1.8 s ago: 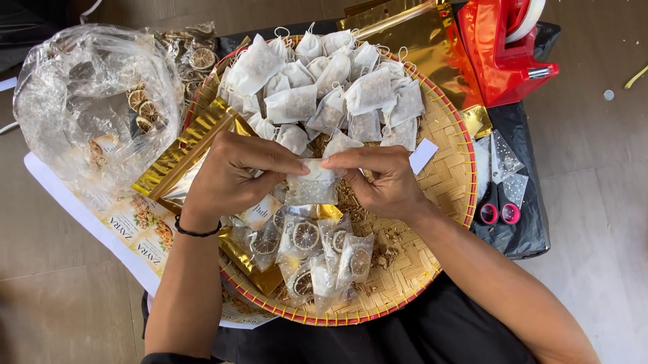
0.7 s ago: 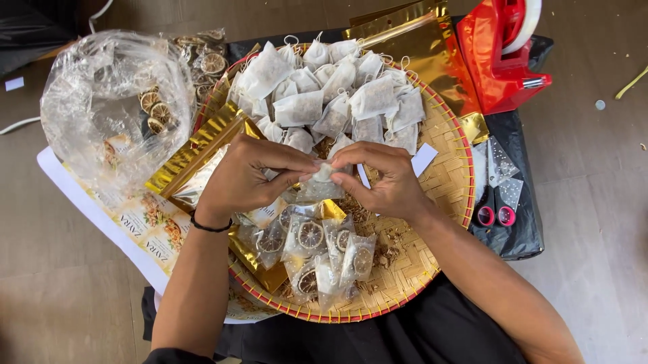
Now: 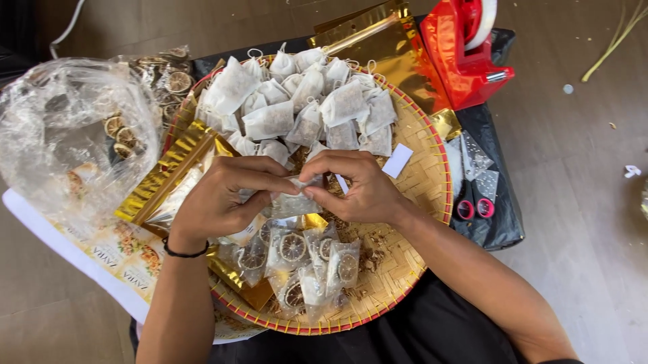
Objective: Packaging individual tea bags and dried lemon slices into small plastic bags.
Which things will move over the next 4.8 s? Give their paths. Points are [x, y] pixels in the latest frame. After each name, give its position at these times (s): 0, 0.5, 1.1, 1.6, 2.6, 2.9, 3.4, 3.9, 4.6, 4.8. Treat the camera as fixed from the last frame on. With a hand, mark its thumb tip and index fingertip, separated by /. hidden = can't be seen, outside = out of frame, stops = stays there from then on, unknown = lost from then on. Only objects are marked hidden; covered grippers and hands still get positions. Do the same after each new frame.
left hand: [268, 187]/[299, 191] [266, 197]/[297, 188] [268, 195]/[300, 187] [270, 197]/[298, 191] [271, 192]/[299, 181] [270, 192]/[299, 182] [271, 191]/[301, 183] [271, 195]/[299, 186] [263, 192]/[289, 182] [265, 190]/[291, 182]
right hand: [306, 188]/[299, 181] [459, 80]/[456, 69] [490, 52]/[492, 66] [523, 56]/[520, 63] [516, 78]/[514, 88] [510, 83]/[510, 95] [506, 89]/[510, 107] [504, 99]/[511, 123] [315, 213]/[338, 204] [322, 210]/[334, 199]

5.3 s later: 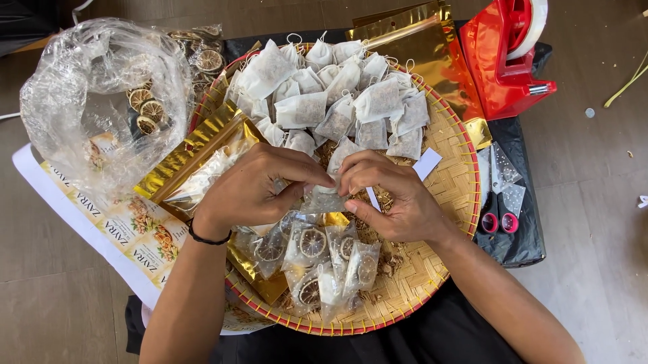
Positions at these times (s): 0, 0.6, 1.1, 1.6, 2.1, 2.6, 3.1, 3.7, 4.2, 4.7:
left hand: [293, 192]/[329, 188] [311, 184]/[333, 189] [312, 189]/[331, 192] [308, 192]/[332, 189] [308, 192]/[330, 190] [308, 199]/[329, 191] [318, 200]/[329, 200] [311, 195]/[314, 203] [307, 194]/[308, 202] [309, 195]/[308, 203]
right hand: [347, 210]/[351, 197] [348, 212]/[351, 214] [350, 215]/[349, 218] [349, 221]/[351, 223] [350, 223]/[350, 226] [349, 226]/[349, 229] [347, 225]/[346, 226] [350, 210]/[349, 215] [354, 206]/[350, 209] [352, 199]/[349, 206]

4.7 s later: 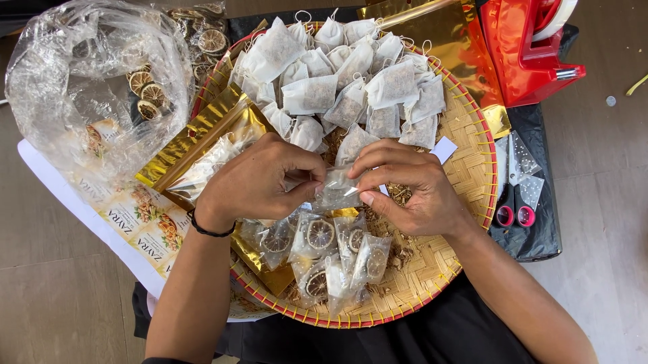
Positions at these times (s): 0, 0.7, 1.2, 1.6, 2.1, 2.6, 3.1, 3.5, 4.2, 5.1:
left hand: [316, 184]/[315, 193] [317, 187]/[320, 194] [320, 187]/[316, 194] [318, 190]/[311, 195] [319, 190]/[308, 199] [317, 194]/[306, 203] [316, 195]/[308, 204] [315, 196]/[307, 205] [313, 197]/[305, 205] [313, 200]/[302, 207]

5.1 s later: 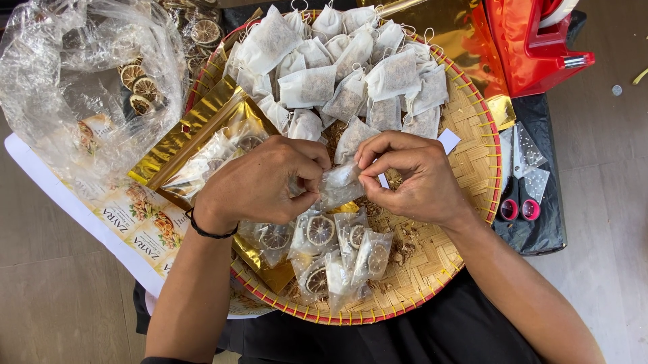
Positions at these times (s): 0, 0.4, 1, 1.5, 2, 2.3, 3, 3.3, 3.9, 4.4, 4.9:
small clear packet with tea bag and lemon slice: [340, 185] [339, 184] [339, 182] [340, 181] [349, 159] [349, 163] [348, 171] [348, 171] [349, 167] [348, 172] [346, 176]
left hand: [312, 195]/[300, 201] [311, 195]/[300, 202] [307, 193]/[298, 201] [307, 192]/[300, 198] [313, 172]/[315, 171] [318, 162]/[315, 168] [323, 154]/[321, 163] [319, 155]/[314, 178] [325, 169]/[317, 167] [326, 175]/[311, 180] [334, 189]/[308, 181]
right hand: [365, 179]/[365, 183] [363, 177]/[365, 181] [361, 175]/[362, 172] [363, 176]/[356, 153] [375, 161]/[379, 143] [375, 164]/[381, 145] [376, 170]/[384, 153] [376, 170]/[384, 153] [376, 171]/[383, 151] [375, 172]/[383, 152] [372, 176]/[376, 150]

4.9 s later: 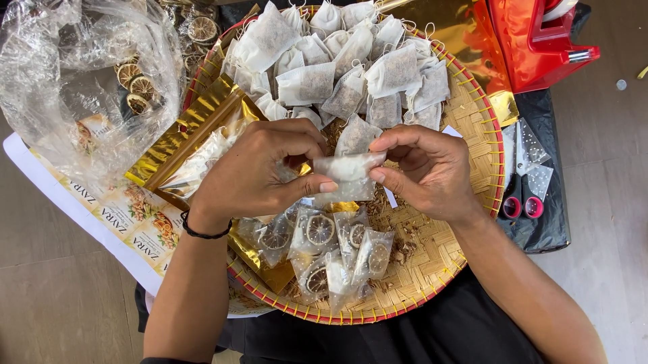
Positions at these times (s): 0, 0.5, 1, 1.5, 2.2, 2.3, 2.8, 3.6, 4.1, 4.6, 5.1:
small clear packet with tea bag and lemon slice: [347, 177] [342, 169] [341, 176] [336, 166] [337, 170] [337, 170] [339, 174] [352, 178] [397, 210] [385, 226] [386, 226]
left hand: [335, 190]/[309, 181] [326, 178]/[313, 174] [327, 187]/[321, 178] [324, 174]/[316, 170] [322, 181]/[316, 174] [321, 180]/[317, 173] [322, 185]/[322, 172] [326, 183]/[327, 172] [324, 191]/[326, 172] [322, 192]/[324, 174] [317, 181]/[320, 172]
right hand: [375, 177]/[378, 150] [373, 172]/[376, 140] [370, 180]/[371, 152] [371, 175]/[375, 166] [367, 171]/[370, 163] [367, 173]/[370, 163] [365, 186]/[371, 176] [369, 192]/[380, 186] [413, 221]/[418, 221] [356, 237]/[351, 221] [344, 291]/[316, 257]

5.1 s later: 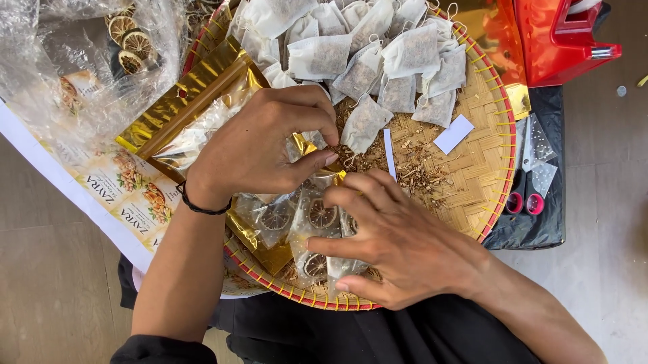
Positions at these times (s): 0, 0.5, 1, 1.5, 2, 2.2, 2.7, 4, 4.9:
small clear packet with tea bag and lemon slice: [393, 214] [393, 214] [393, 214] [399, 213] [376, 246] [384, 243] [377, 240] stops
empty clear plastic bag with white dots: [539, 144] [539, 144] [539, 144] [539, 144] [539, 144] [539, 144] [539, 144] [334, 192] [327, 170]
left hand: [323, 161]/[328, 152] [323, 161]/[328, 152] [324, 159]/[329, 151] [324, 158]/[329, 149] [330, 155]/[335, 146] [325, 154]/[337, 142] [327, 153]/[337, 147] [335, 153]/[326, 133] [326, 131]/[320, 136]
right hand: [343, 279]/[315, 243] [366, 277]/[349, 264] [403, 256]/[394, 257] [384, 245]/[391, 180] [374, 272]/[355, 215] [384, 294]/[364, 203] [575, 151]/[583, 125] [358, 168]/[352, 160] [371, 146]/[377, 139]

